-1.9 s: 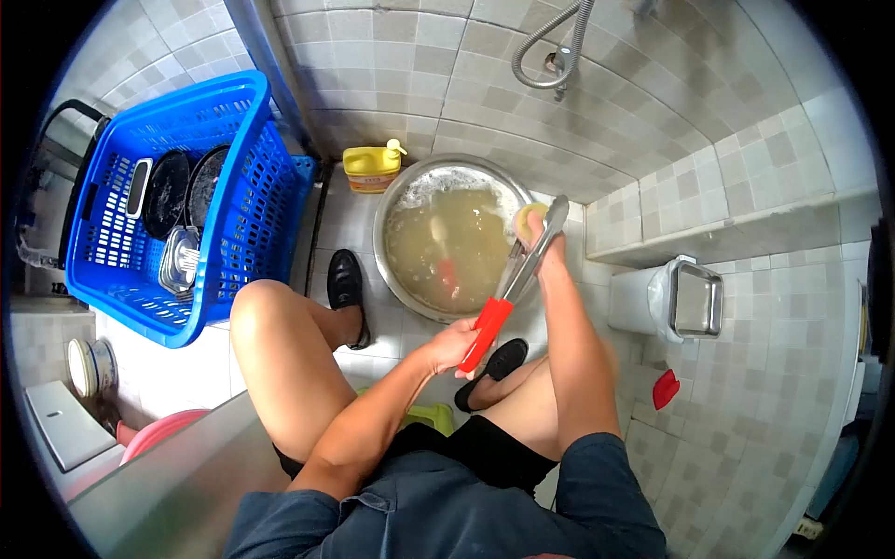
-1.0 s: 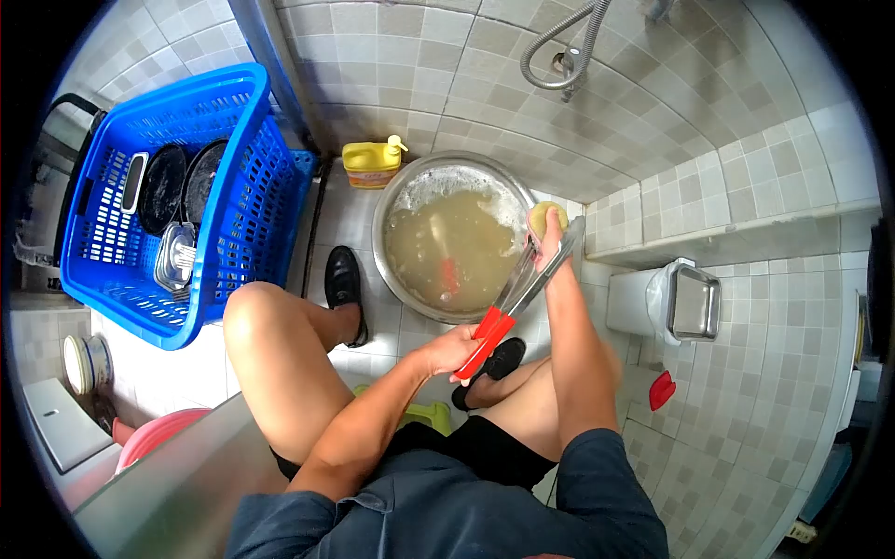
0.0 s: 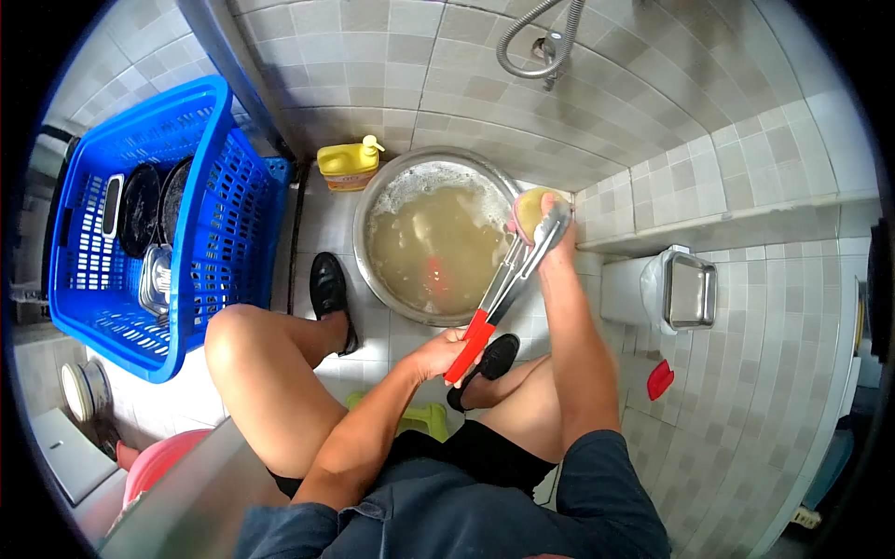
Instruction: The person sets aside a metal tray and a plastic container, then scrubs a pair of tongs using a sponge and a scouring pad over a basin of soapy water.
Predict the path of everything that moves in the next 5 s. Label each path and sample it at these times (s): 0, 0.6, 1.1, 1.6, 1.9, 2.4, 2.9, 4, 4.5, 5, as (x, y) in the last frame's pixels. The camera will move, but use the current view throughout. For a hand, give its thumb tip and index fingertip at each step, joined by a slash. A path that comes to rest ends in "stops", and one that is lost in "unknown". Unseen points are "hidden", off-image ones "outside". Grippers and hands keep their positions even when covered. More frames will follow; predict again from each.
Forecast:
metal tongs with red handle: (501, 293) (477, 262) (492, 289) (454, 249) (456, 243) (458, 235) (455, 240) (496, 247) (488, 233) (477, 219)
round yellow and silver scouring sponge: (536, 212) (460, 274) (545, 217) (539, 234) (544, 243) (566, 240) (567, 234) (561, 243) (534, 234) (514, 230)
left hand: (483, 342)/(479, 356) (466, 307)/(467, 325) (472, 323)/(468, 338) (451, 289)/(447, 301) (449, 286)/(437, 290) (453, 268)/(439, 272) (442, 263)/(441, 256) (473, 238)/(461, 226) (464, 225)/(452, 208) (475, 230)/(485, 214)
right hand: (549, 193)/(533, 196) (464, 256)/(461, 252) (556, 204)/(553, 203) (548, 216)/(541, 213) (551, 224)/(543, 222) (573, 224)/(564, 220) (572, 223)/(563, 218) (569, 232)/(558, 221) (545, 223)/(535, 215) (520, 214)/(516, 207)

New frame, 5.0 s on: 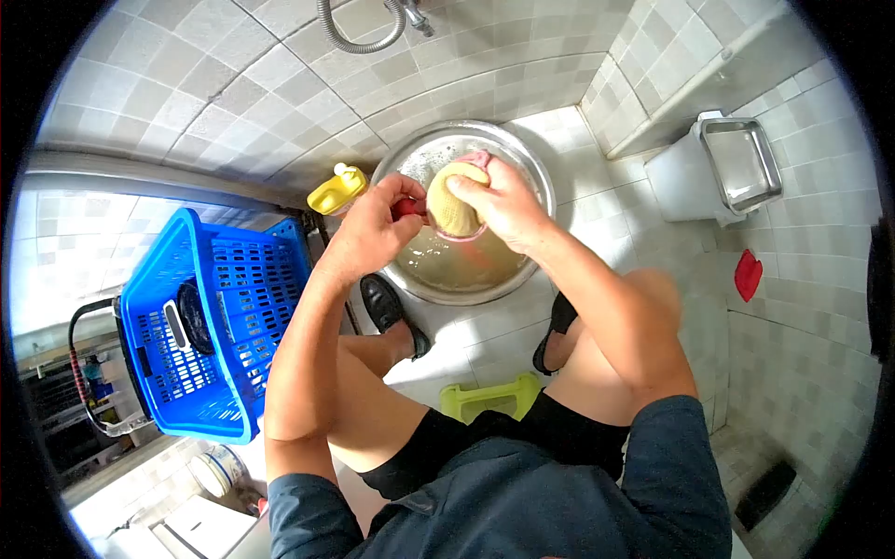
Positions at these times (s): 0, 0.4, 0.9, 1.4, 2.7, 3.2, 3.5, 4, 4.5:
metal tongs with red handle: (414, 208) (431, 221) (408, 208) (445, 188) (447, 180) (458, 190) (427, 181) (427, 193) (417, 187)
round yellow and silver scouring sponge: (459, 198) (455, 197) (430, 209) (456, 203) (479, 161) (506, 155) (545, 137) (506, 146) (508, 152)
left hand: (416, 221)/(422, 199) (418, 209)/(417, 187) (401, 185)/(396, 167) (430, 192)/(423, 181) (450, 186)/(456, 194) (462, 205)/(459, 208) (442, 199)/(435, 194) (452, 206)/(441, 203) (441, 206)/(432, 202)
right hand: (453, 180)/(451, 173) (458, 185)/(459, 177) (445, 212)/(440, 197) (446, 184)/(438, 185) (498, 131)/(473, 140) (523, 121)/(503, 122) (570, 106)/(544, 102) (502, 139)/(505, 138) (506, 127)/(492, 136)

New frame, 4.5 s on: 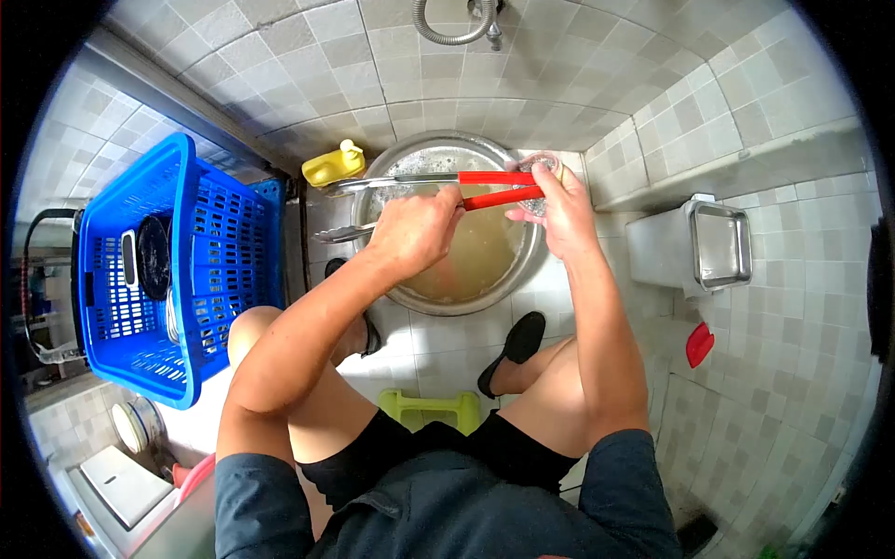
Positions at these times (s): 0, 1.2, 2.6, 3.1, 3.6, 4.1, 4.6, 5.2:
metal tongs with red handle: (441, 189) (401, 168) (400, 161) (392, 160) (424, 170) (422, 182) (420, 183) (431, 179)
round yellow and silver scouring sponge: (537, 184) (489, 215) (477, 235) (484, 255) (478, 260) (490, 283) (484, 290) (481, 287)
left hand: (459, 214)/(449, 207) (430, 185)/(421, 178) (427, 174)/(408, 161) (414, 165)/(405, 164) (418, 180)/(412, 165) (418, 183)/(416, 175) (417, 185)/(417, 174) (426, 183)/(425, 175)
right hand: (544, 161)/(527, 165) (492, 198)/(485, 210) (470, 238)/(465, 232) (485, 248)/(481, 242) (478, 250)/(474, 247) (498, 268)/(486, 269) (493, 280)/(483, 280) (488, 276)/(482, 275)

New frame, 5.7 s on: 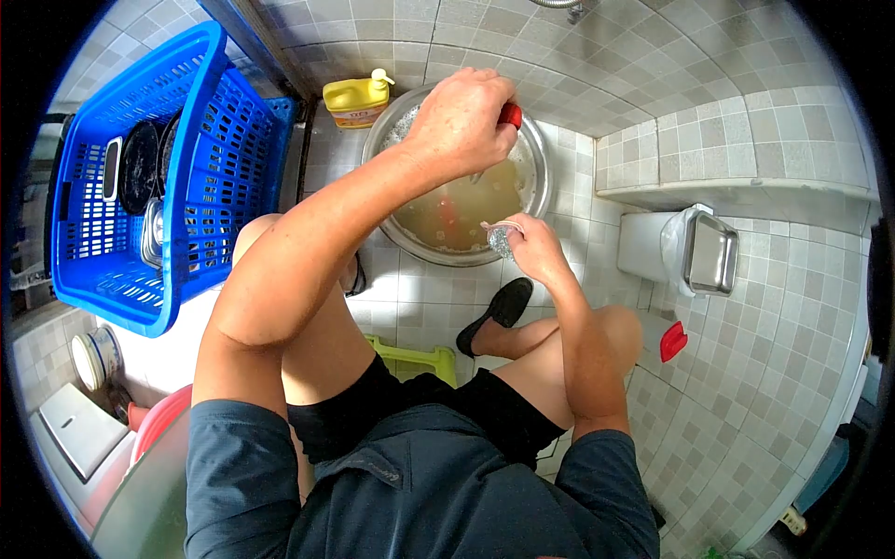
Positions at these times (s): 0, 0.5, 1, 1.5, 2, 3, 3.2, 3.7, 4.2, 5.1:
metal tongs with red handle: (508, 119) (507, 119) (508, 119) (509, 120) (511, 122) (514, 126) (511, 124) (504, 123) (499, 116) (497, 141)
round yellow and silver scouring sponge: (501, 238) (501, 237) (501, 238) (501, 238) (500, 237) (495, 244) (465, 257) (477, 258) (483, 262) (535, 123)
right hand: (510, 229)/(504, 227) (509, 229)/(503, 227) (514, 230)/(503, 227) (514, 229)/(504, 227) (508, 228)/(503, 227) (491, 248)/(488, 239) (452, 268)/(459, 257) (467, 266)/(480, 257) (474, 258)/(493, 263) (524, 142)/(532, 108)

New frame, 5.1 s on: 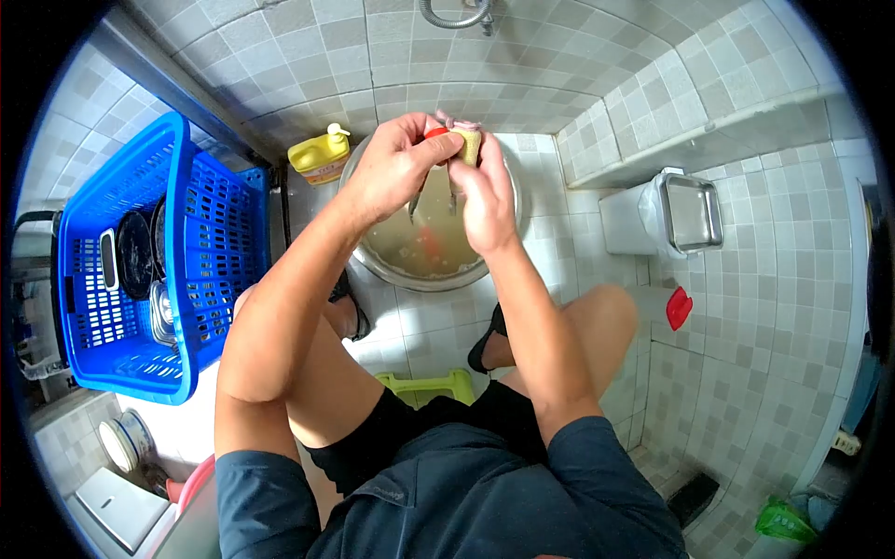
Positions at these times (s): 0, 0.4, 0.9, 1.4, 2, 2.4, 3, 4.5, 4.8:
metal tongs with red handle: (435, 168) (428, 169) (408, 170) (408, 171) (402, 173) (411, 153) (404, 169) (437, 153) (478, 203)
round yellow and silver scouring sponge: (466, 141) (473, 205) (452, 207) (433, 234) (460, 202) (423, 186) (444, 242) (459, 272) (491, 278)
left hand: (456, 140)/(448, 148) (427, 112)/(428, 124) (429, 107)/(418, 129) (402, 95)/(405, 120) (406, 100)/(412, 123) (403, 101)/(412, 120) (363, 83)/(378, 95) (404, 88)/(414, 101) (485, 223)/(482, 207)
right hand: (460, 161)/(460, 128) (473, 220)/(470, 197) (451, 213)/(447, 195) (431, 244)/(426, 215) (476, 195)/(463, 187) (419, 197)/(422, 179) (447, 253)/(448, 239) (458, 252)/(447, 251) (503, 212)/(475, 246)

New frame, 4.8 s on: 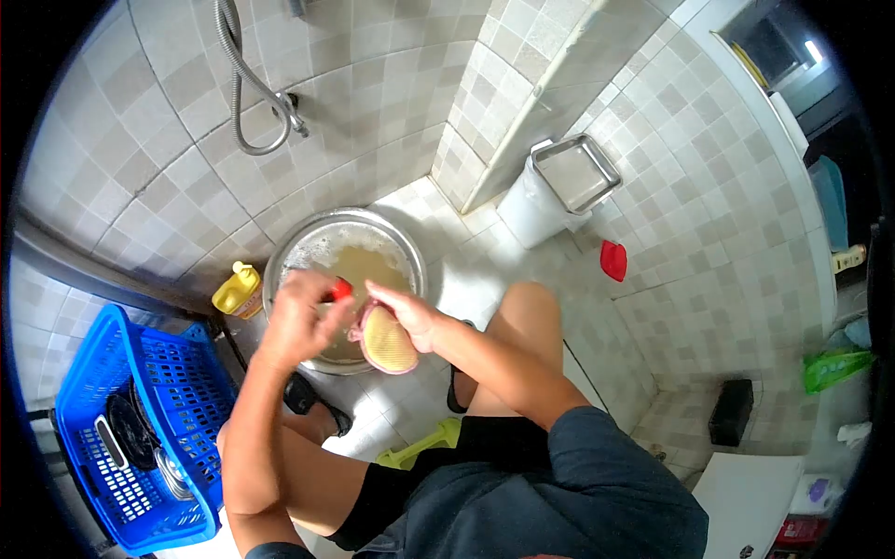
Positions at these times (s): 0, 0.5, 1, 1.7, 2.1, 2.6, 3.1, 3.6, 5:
metal tongs with red handle: (336, 291) (390, 285) (470, 259) (565, 185) (570, 180) stops
round yellow and silver scouring sponge: (387, 340) (448, 365) (471, 355) (540, 222) (544, 215) (534, 210) (519, 213) (405, 255) (382, 284)
left hand: (347, 303)/(340, 292) (413, 360)/(423, 348) (441, 346)/(459, 323) (412, 329)/(417, 311) (412, 325)/(414, 309) (407, 330)/(410, 316) (372, 340)/(367, 328) (350, 323)/(345, 327) (369, 337)/(371, 334)
right hand: (369, 283)/(363, 321) (422, 319)/(410, 327) (469, 304)/(459, 311) (553, 194)/(544, 198) (559, 187)/(551, 195) (549, 183)/(541, 188) (524, 187)/(513, 195) (412, 240)/(403, 235) (382, 276)/(378, 272)

